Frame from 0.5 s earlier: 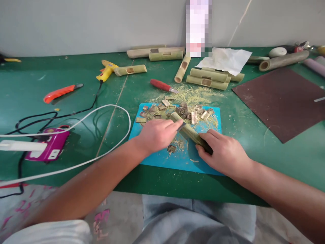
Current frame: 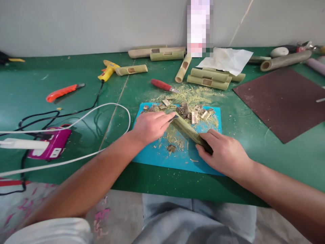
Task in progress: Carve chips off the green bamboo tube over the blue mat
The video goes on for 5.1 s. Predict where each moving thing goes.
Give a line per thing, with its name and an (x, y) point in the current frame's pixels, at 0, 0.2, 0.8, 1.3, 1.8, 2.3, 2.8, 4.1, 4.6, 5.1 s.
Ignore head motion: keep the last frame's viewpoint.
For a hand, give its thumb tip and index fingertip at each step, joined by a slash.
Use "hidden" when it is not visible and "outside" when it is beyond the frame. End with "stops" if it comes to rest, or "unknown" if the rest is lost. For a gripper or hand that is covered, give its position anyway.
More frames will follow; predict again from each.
small dark folded sandpaper piece: (174, 118) (177, 118) (182, 124) (178, 119) (177, 118) (177, 116) (182, 121) (180, 125) (184, 127) (176, 120)
left hand: (172, 121)/(176, 116) (172, 121)/(177, 116) (175, 124)/(181, 118) (174, 124)/(179, 117) (174, 124)/(178, 118) (174, 120)/(177, 115) (175, 123)/(179, 118) (173, 124)/(177, 118) (175, 127)/(181, 121) (177, 129)/(181, 122)

